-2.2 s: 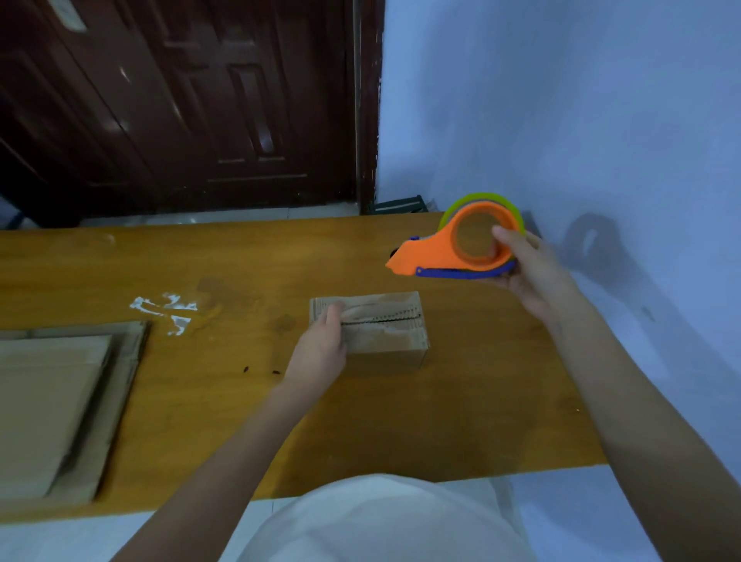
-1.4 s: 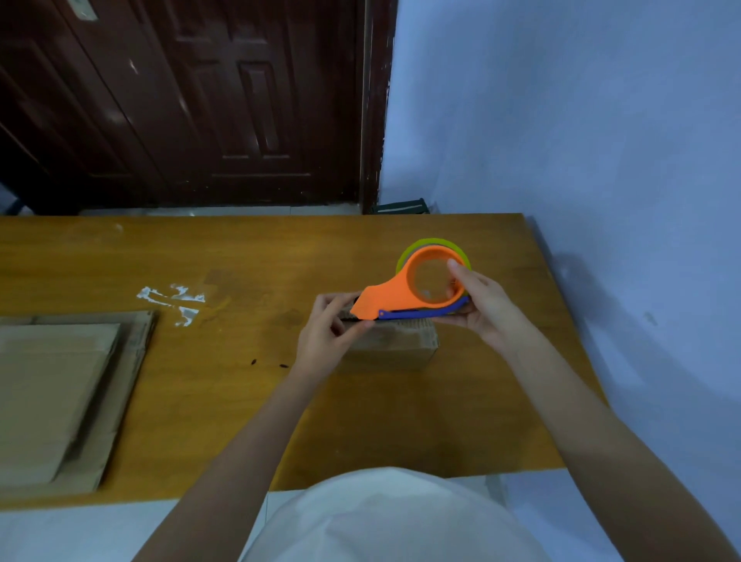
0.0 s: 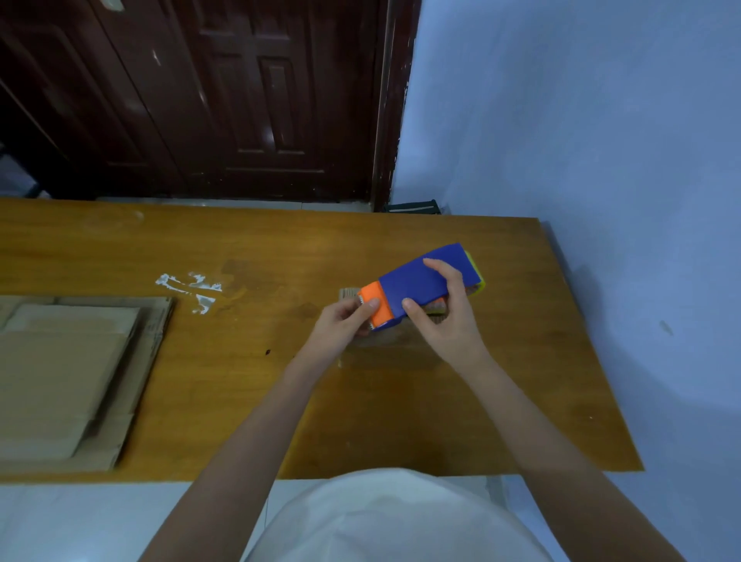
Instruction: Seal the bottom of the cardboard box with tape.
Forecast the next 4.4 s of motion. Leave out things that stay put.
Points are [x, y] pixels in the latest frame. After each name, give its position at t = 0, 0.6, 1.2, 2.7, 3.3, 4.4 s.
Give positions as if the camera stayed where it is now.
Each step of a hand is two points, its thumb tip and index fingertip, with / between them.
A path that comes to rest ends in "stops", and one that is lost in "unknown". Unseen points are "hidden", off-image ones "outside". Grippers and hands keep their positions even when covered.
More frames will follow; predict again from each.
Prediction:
orange and blue tape dispenser with tape roll: [423, 284] [424, 285] [431, 272] [442, 290] [431, 294] [423, 286]
left hand: [373, 301]/[375, 317] [359, 291]/[372, 315] [364, 290]/[371, 313] [342, 289]/[348, 313] [341, 289]/[341, 315] [336, 305]/[318, 341]
right hand: [403, 300]/[424, 260] [401, 279]/[446, 257] [430, 256]/[466, 252] [410, 290]/[444, 271] [399, 293]/[429, 275] [384, 289]/[396, 273]

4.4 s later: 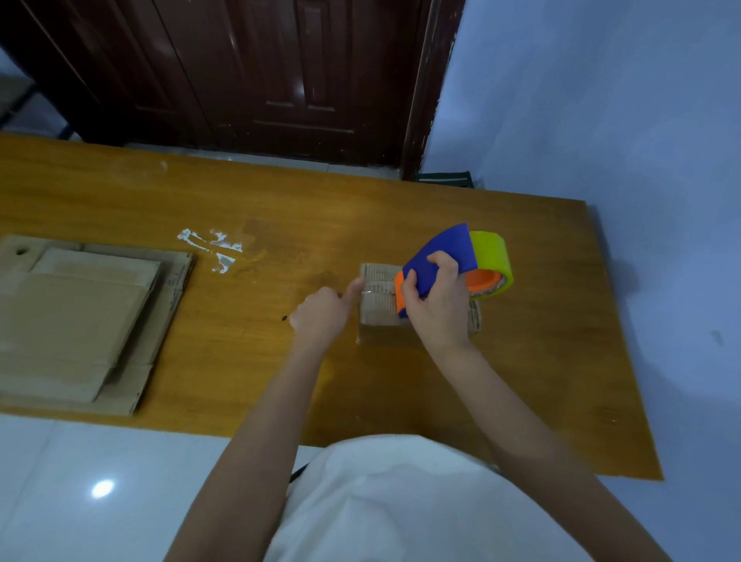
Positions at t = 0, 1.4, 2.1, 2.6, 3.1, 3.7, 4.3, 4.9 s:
small cardboard box: [411, 311] [411, 311] [425, 305] [399, 304] [382, 302] stops
orange and blue tape dispenser with tape roll: [454, 269] [470, 280] [539, 281] [502, 279] [482, 279] [496, 288] [507, 300] [556, 312]
left hand: [358, 279]/[336, 314] [404, 327]/[377, 293] [408, 325]/[389, 287] [382, 322]/[374, 287] [402, 333]/[396, 296] [422, 337]/[403, 288] [425, 334]/[408, 285] [425, 335]/[409, 286]
right hand: [411, 268]/[426, 251] [440, 272]/[470, 264] [502, 272]/[531, 261] [460, 276]/[481, 265] [439, 274]/[452, 269] [472, 278]/[502, 274] [502, 286]/[539, 287] [556, 294]/[587, 305]

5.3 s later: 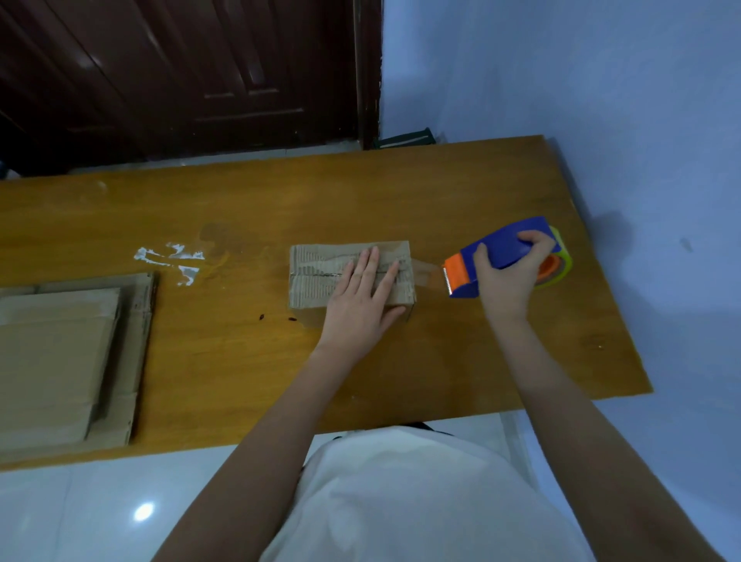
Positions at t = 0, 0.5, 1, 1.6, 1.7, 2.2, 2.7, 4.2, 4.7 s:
orange and blue tape dispenser with tape roll: [508, 257] [467, 259] [463, 273] [483, 267] [484, 270] [490, 276] [503, 281] [489, 310] [497, 318]
left hand: [403, 302]/[388, 261] [403, 303]/[384, 260] [402, 298]/[380, 257] [413, 296]/[410, 260] [415, 297]/[406, 266] [458, 287]/[438, 250] [485, 317]/[460, 287] [467, 251]/[469, 253] [352, 242]/[346, 231]
right hand: [483, 245]/[518, 235] [434, 251]/[459, 236] [435, 263]/[454, 251] [463, 235]/[482, 211] [464, 240]/[481, 215] [471, 242]/[483, 222] [462, 240]/[507, 222] [482, 275]/[494, 288] [415, 278]/[434, 299]

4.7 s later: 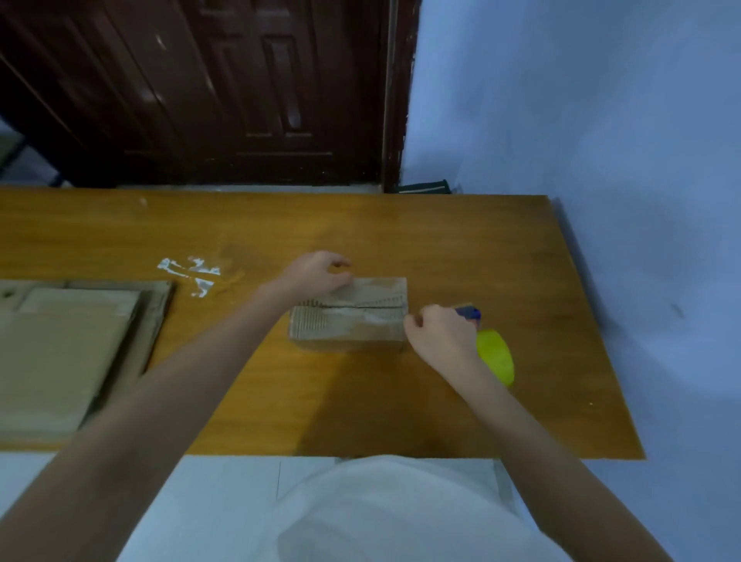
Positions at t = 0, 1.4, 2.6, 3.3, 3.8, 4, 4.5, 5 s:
small cardboard box: [350, 313] [372, 296] stops
orange and blue tape dispenser with tape roll: [484, 345] [484, 345] [488, 345] [478, 308] [440, 298] [440, 299] [449, 283] [431, 279]
left hand: [354, 272]/[350, 262] [356, 302]/[344, 298] [436, 367]/[451, 331] [488, 278]/[496, 273] [471, 252]/[479, 264] [468, 251]/[474, 263] [379, 269]/[393, 288] [374, 281]/[394, 291]
right hand: [408, 311]/[424, 333] [409, 283]/[425, 267] [489, 368]/[509, 366] [480, 328]/[533, 255] [424, 317]/[445, 260] [416, 312]/[437, 268] [438, 287]/[474, 255] [422, 281]/[471, 255]

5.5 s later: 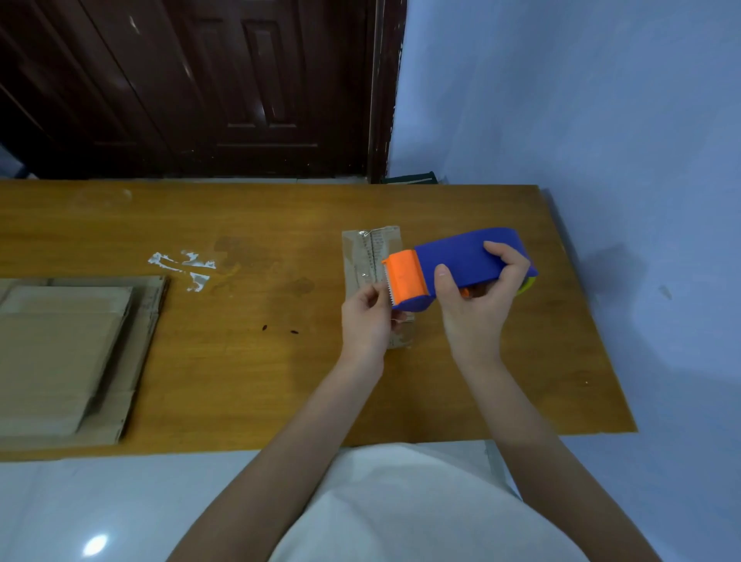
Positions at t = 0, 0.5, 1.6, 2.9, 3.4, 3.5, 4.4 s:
orange and blue tape dispenser with tape roll: [460, 268] [453, 267] [440, 287] [418, 294] [421, 291] stops
left hand: [390, 281]/[405, 290] [374, 280]/[387, 299] [322, 293]/[319, 328] [333, 306]/[329, 329] [343, 313]/[342, 338] [345, 312]/[342, 335] [370, 349]/[347, 311]
right hand: [440, 266]/[487, 246] [442, 258]/[483, 249] [431, 284]/[470, 272] [377, 307]/[390, 285] [379, 306]/[388, 285] [379, 305]/[387, 286] [383, 306]/[391, 281]

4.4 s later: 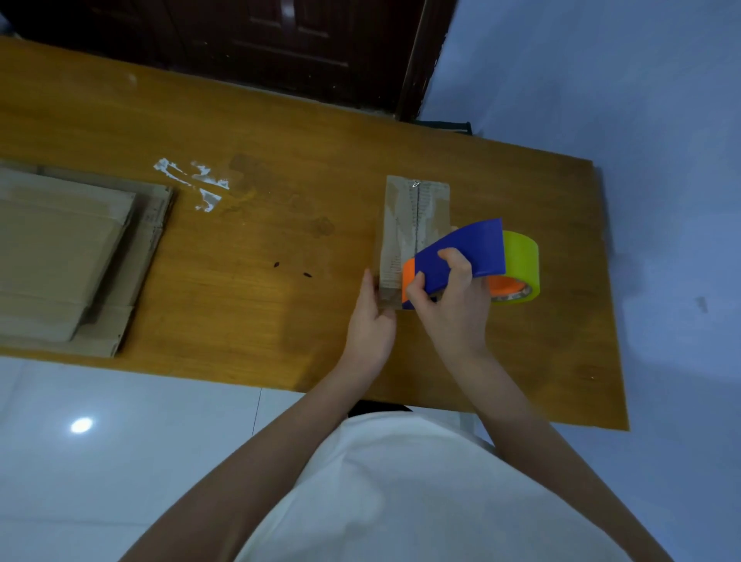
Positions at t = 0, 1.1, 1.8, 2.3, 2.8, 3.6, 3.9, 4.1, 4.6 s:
small cardboard box: [413, 241] [424, 245] [427, 249] [414, 244] [387, 230] [396, 232] stops
orange and blue tape dispenser with tape roll: [471, 263] [503, 280] [539, 289] [513, 287] [486, 265] [500, 277] [519, 283] [523, 282] [492, 269]
left hand: [391, 310]/[373, 265] [386, 301]/[396, 278] [382, 311]/[396, 278] [370, 309]/[382, 271] [383, 297]/[395, 258] [378, 291]/[404, 262] [371, 298]/[410, 264] [372, 299]/[411, 262] [389, 299]/[408, 267]
right hand: [420, 270]/[438, 244] [487, 272]/[529, 269] [513, 281]/[562, 275] [466, 285]/[500, 272] [446, 265]/[479, 252] [518, 264]/[540, 274] [535, 271]/[555, 285] [505, 273]/[545, 273] [454, 261]/[483, 246]

